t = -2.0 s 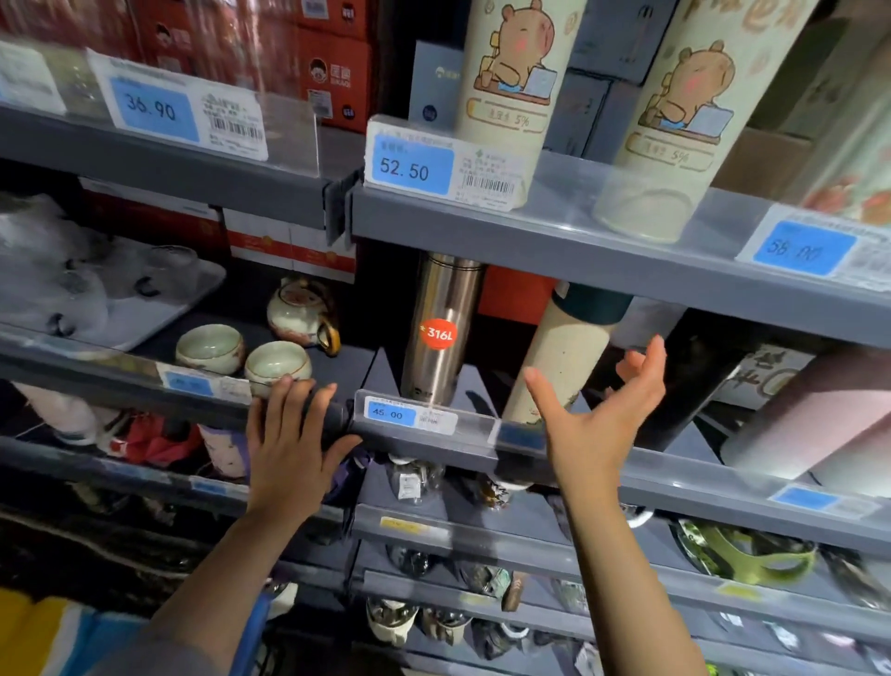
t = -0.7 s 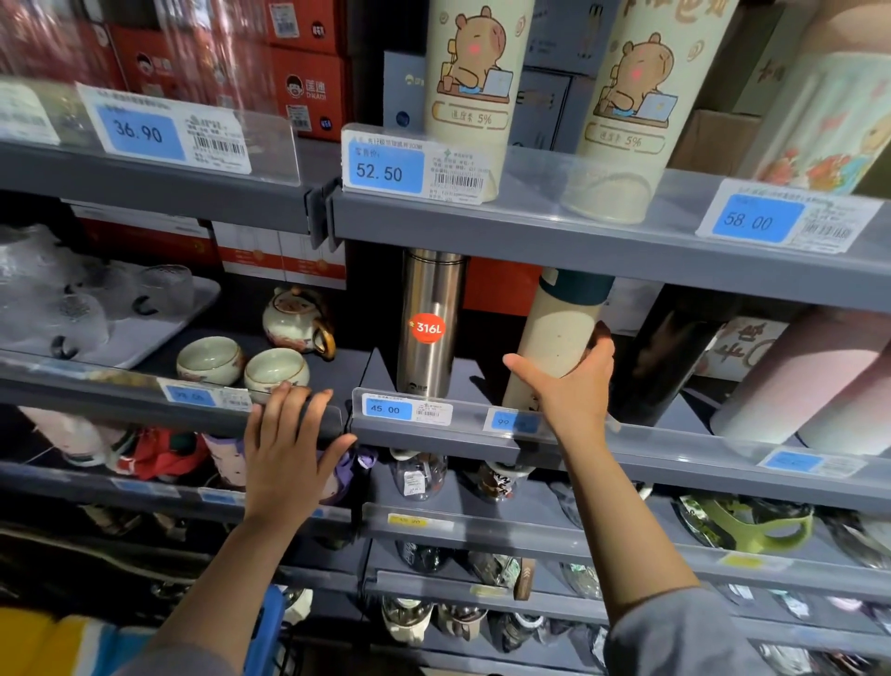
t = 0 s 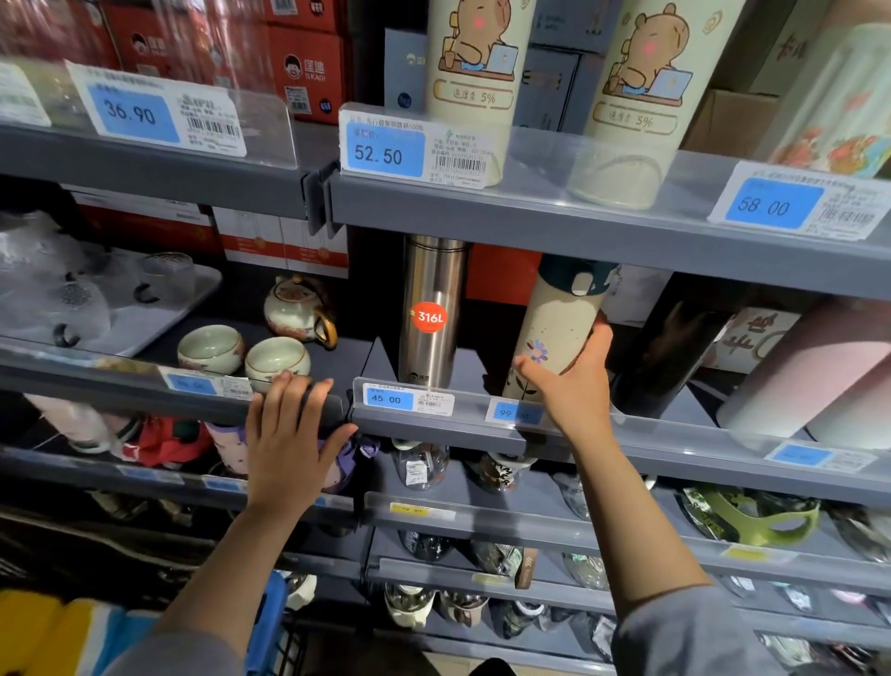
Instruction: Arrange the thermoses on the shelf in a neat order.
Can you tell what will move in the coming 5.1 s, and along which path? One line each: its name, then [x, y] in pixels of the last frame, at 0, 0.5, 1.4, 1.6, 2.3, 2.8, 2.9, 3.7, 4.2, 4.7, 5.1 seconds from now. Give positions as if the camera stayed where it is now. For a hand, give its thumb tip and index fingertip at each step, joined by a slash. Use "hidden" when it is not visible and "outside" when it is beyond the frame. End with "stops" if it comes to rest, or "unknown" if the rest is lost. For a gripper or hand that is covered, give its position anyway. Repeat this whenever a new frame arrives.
black patterned thermos: [674, 346] [674, 346] [674, 346] [674, 346] [674, 346] [674, 346] [673, 347] [664, 344] [658, 345] [646, 346] [644, 345]
left hand: [347, 415]/[315, 380] [347, 415]/[316, 380] [347, 415]/[316, 381] [348, 415]/[317, 383] [412, 386]/[388, 366] [447, 411]/[382, 375] [453, 417]/[385, 375] [457, 419]/[382, 385] stops
right hand: [518, 357]/[571, 327] [518, 358]/[572, 335] [514, 356]/[554, 336] [512, 357]/[550, 334] [565, 386]/[613, 342] [630, 355]/[716, 332] [626, 356]/[701, 333] [627, 375]/[669, 350] [613, 371]/[657, 354] [605, 371]/[655, 351] [604, 370]/[656, 349]

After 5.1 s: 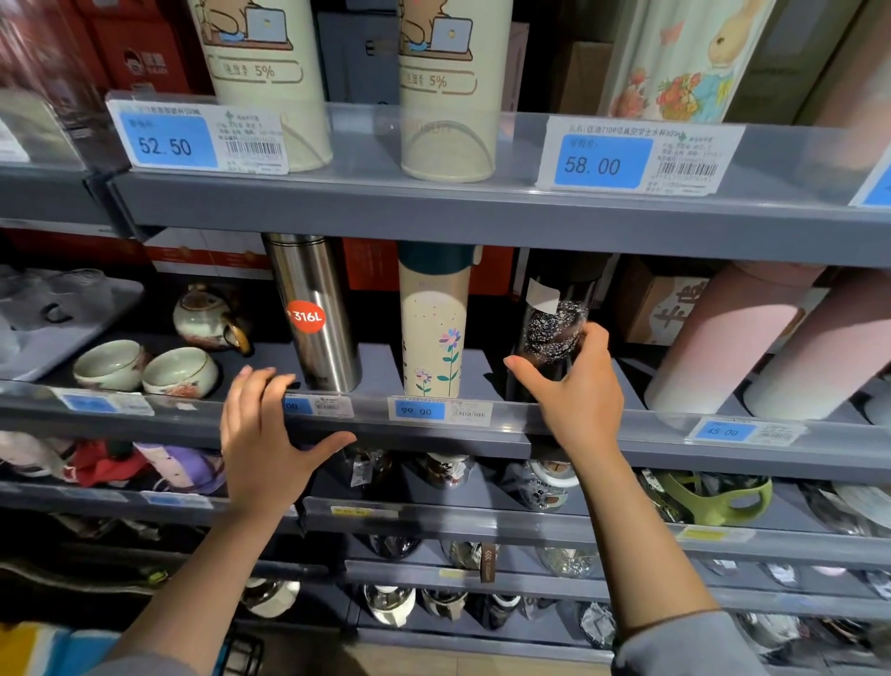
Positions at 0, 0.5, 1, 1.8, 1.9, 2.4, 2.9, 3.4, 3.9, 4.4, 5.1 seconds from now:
pink gradient Leisure thermos: [720, 339] [720, 339] [720, 339] [717, 343] [715, 342] [710, 339] [700, 335] [710, 339] [697, 337] [675, 335] [675, 333]
left hand: [352, 420]/[288, 386] [354, 418]/[289, 375] [521, 457]/[520, 405] [634, 454]/[618, 399] [630, 454]/[618, 402] [622, 459]/[621, 406] [622, 459]/[621, 407] [627, 458]/[621, 407] [631, 459]/[626, 405] [628, 459]/[625, 405] [621, 462]/[617, 407]
right hand: [510, 356]/[570, 329] [507, 357]/[575, 333] [669, 385]/[724, 357] [700, 373]/[737, 348] [696, 375]/[734, 345] [699, 378]/[731, 343] [685, 383]/[715, 338] [691, 381]/[725, 343] [676, 385]/[711, 346] [657, 375]/[701, 345] [649, 381]/[698, 354]

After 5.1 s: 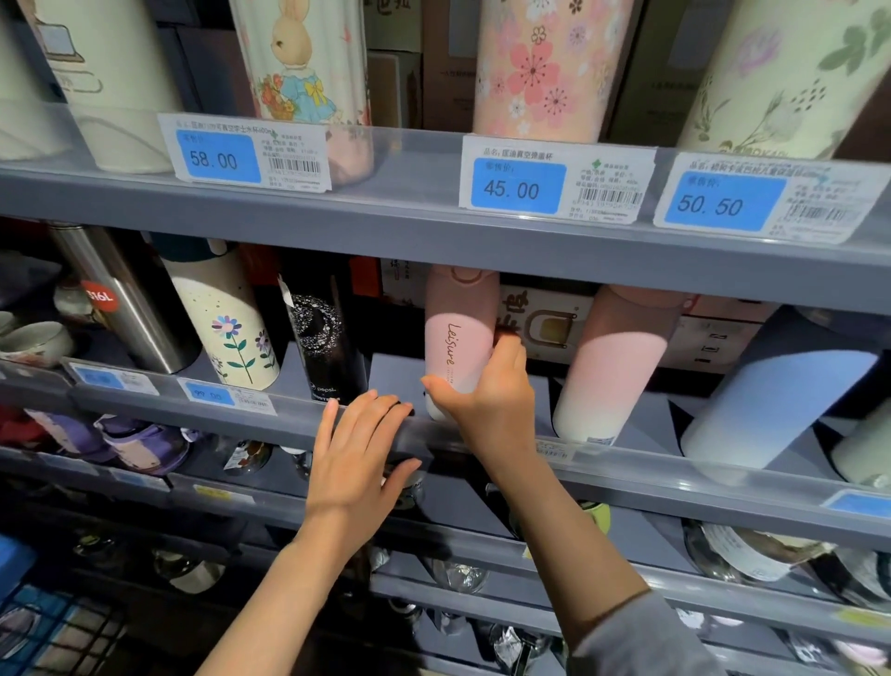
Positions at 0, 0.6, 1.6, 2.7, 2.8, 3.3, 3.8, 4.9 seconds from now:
pink gradient Leisure thermos: [614, 365] [614, 365] [609, 362] [599, 361] [596, 360] [584, 358] [578, 357] [584, 361]
left hand: [409, 464]/[405, 408] [410, 455]/[401, 408] [412, 455]/[402, 409] [410, 458]/[404, 411] [411, 458]/[403, 411] [411, 460]/[405, 411] [413, 458]/[407, 410] [651, 494]/[661, 431]
right hand: [424, 384]/[484, 361] [604, 405]/[689, 360] [570, 399]/[622, 356] [547, 393]/[615, 358] [540, 390]/[619, 357] [530, 392]/[608, 363] [529, 390]/[594, 362] [762, 424]/[856, 374]

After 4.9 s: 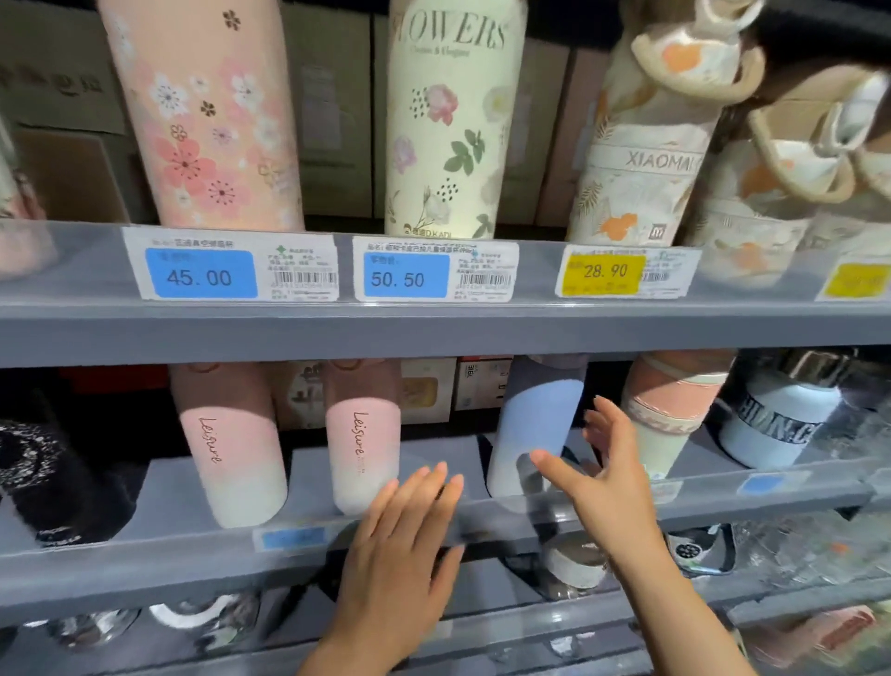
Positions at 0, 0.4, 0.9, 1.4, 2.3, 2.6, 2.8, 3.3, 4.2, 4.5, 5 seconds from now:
blue gradient Leisure thermos: [535, 428] [527, 428] [524, 423] [521, 419] [514, 418] [506, 417] [501, 418] [490, 417] stops
pink and cream bunny thermos: [668, 408] [668, 408] [668, 408] [668, 408] [668, 408] [668, 408] [668, 408] [668, 408] [668, 408] [641, 410] [637, 408]
left hand: [455, 549]/[456, 480] [474, 519]/[443, 476] [491, 545]/[449, 493] [492, 549]/[452, 501] [487, 544]/[446, 499] [485, 541]/[444, 494] [482, 541]/[439, 495] [482, 541]/[442, 491] [487, 527]/[431, 488] stops
right hand: [528, 456]/[586, 396] [500, 460]/[539, 421] [494, 465]/[527, 424] [493, 465]/[520, 424] [492, 467]/[514, 428] [483, 468]/[514, 428] [471, 461]/[518, 424] [462, 462]/[504, 423] [675, 448]/[731, 404] [630, 454]/[682, 388] [620, 446]/[672, 386]

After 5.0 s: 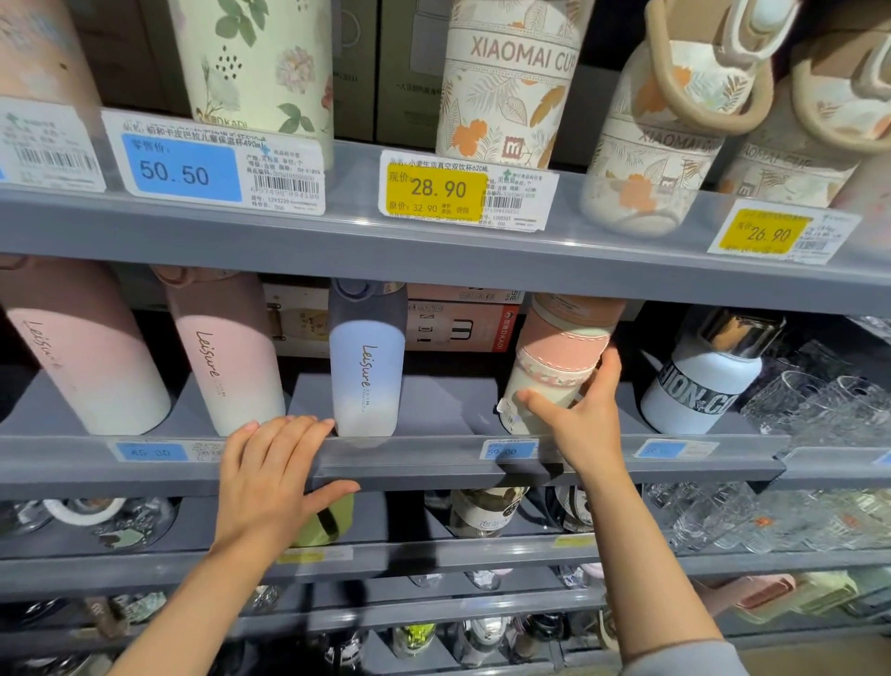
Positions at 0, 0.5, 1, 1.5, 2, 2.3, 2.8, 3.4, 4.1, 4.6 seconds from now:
left hand: [357, 462]/[315, 413] [359, 463]/[316, 414] [359, 462]/[317, 413] [358, 462]/[316, 415] [356, 471]/[319, 421] [430, 490]/[407, 440] [532, 484]/[457, 434] [524, 477]/[452, 445] [536, 469]/[455, 443] [536, 469]/[453, 443]
right hand: [514, 395]/[585, 341] [512, 401]/[573, 346] [507, 404]/[567, 347] [494, 393]/[560, 357] [499, 406]/[571, 354] [611, 430]/[642, 399] [747, 419]/[778, 399] [708, 389]/[719, 350] [701, 397]/[725, 345] [674, 389]/[712, 354]

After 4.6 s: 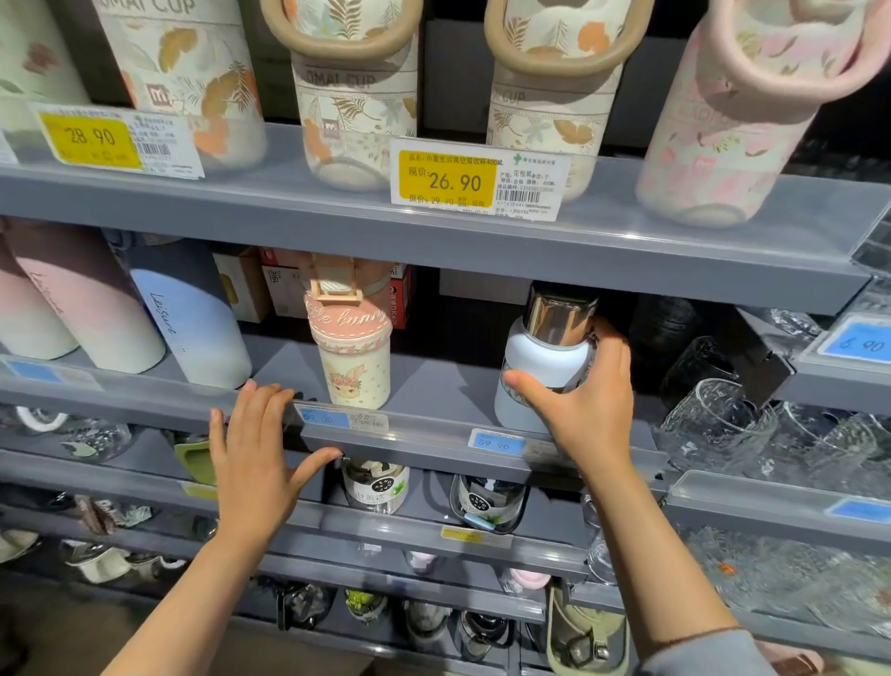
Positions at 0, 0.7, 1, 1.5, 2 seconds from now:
pink and cream bunny thermos: [351, 333] [351, 333] [352, 335] [375, 339] [372, 341]
left hand: [341, 438]/[290, 404] [324, 440]/[290, 399] [297, 436]/[288, 389] [301, 435]/[291, 388] [306, 434]/[295, 389]
right hand: [506, 376]/[571, 343] [338, 353]/[422, 303] [310, 361]/[365, 322] [335, 361]/[390, 325] [355, 395]/[433, 350]

